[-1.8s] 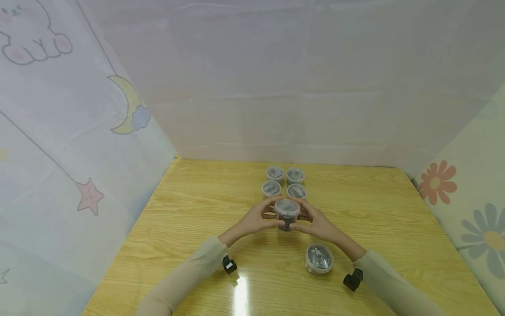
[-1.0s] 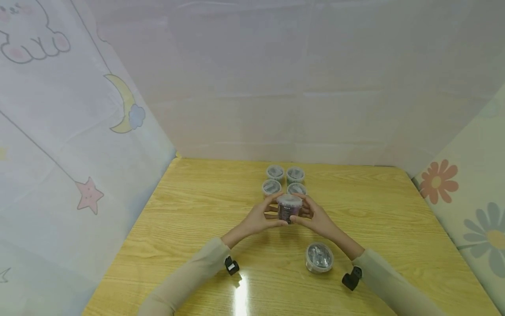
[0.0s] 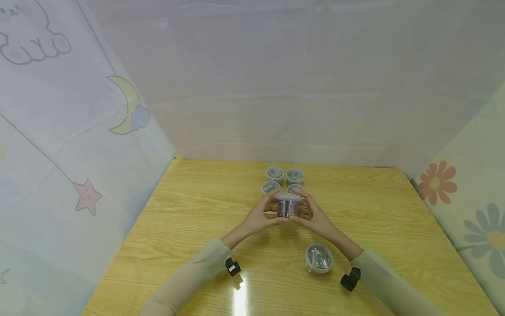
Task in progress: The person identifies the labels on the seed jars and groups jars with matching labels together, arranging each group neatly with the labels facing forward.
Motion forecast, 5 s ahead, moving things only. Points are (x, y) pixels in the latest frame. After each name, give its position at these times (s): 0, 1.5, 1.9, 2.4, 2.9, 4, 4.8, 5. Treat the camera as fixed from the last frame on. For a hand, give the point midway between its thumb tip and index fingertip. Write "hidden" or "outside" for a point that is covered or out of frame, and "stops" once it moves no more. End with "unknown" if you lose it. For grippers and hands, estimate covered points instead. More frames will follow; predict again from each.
left hand: (288, 205) (286, 202) (286, 202) (286, 201) (287, 201) (285, 201) (280, 197) (279, 196)

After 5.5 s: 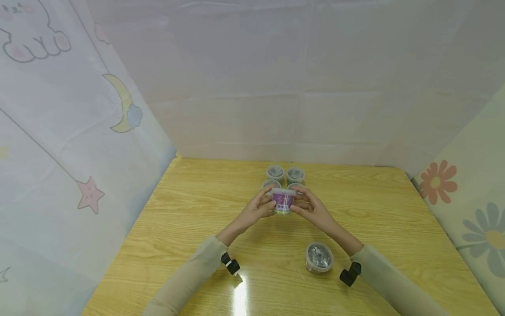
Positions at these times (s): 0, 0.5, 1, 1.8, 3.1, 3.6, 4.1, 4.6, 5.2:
clear seed jar with purple label: (283, 201) (279, 203) (276, 202) (274, 204) (270, 208) stops
left hand: (279, 194) (277, 192) (276, 193) (274, 200) (271, 205) (270, 207) (269, 207) (271, 204) (277, 206)
right hand: (298, 199) (293, 199) (290, 198) (286, 202) (284, 207) (284, 211) (284, 212) (287, 212) (294, 216)

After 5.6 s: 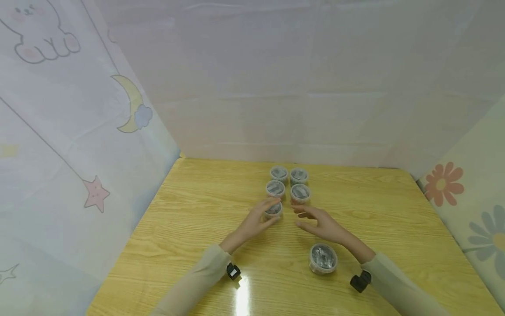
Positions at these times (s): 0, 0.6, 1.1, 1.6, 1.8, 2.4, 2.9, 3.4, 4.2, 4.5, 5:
left hand: (286, 210) (291, 216) (295, 223) (298, 225) (300, 227) (304, 231) (307, 234) (310, 238) (316, 243) (318, 247) (321, 252)
right hand: (300, 217) (303, 222) (306, 224) (311, 227) (312, 229) (315, 232) (319, 238) (322, 243) (328, 251) (328, 253) (330, 256)

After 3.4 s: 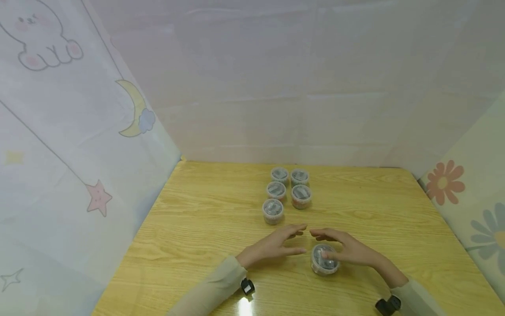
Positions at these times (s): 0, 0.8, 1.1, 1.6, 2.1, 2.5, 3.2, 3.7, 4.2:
clear seed jar with purple label: (324, 260) (324, 260) (324, 260) (325, 259) (324, 258) (321, 256) (313, 251) (308, 248) (305, 245)
left hand: (311, 239) (317, 244) (319, 247) (322, 253) (324, 255) (323, 253) (317, 248) (312, 246) (309, 244)
right hand: (323, 244) (329, 251) (330, 254) (331, 257) (330, 257) (327, 254) (319, 247) (315, 245) (311, 242)

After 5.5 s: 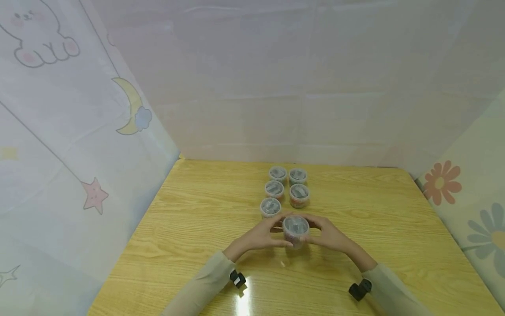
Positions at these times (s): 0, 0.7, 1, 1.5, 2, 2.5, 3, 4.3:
clear seed jar with purple label: (296, 231) (293, 220) (293, 217) (294, 214) (292, 212) (292, 210) (293, 210) (296, 214)
left hand: (298, 230) (295, 220) (294, 216) (294, 216) (292, 210) (292, 209) (292, 209) (296, 209)
right hand: (303, 229) (302, 217) (302, 216) (304, 212) (306, 211) stops

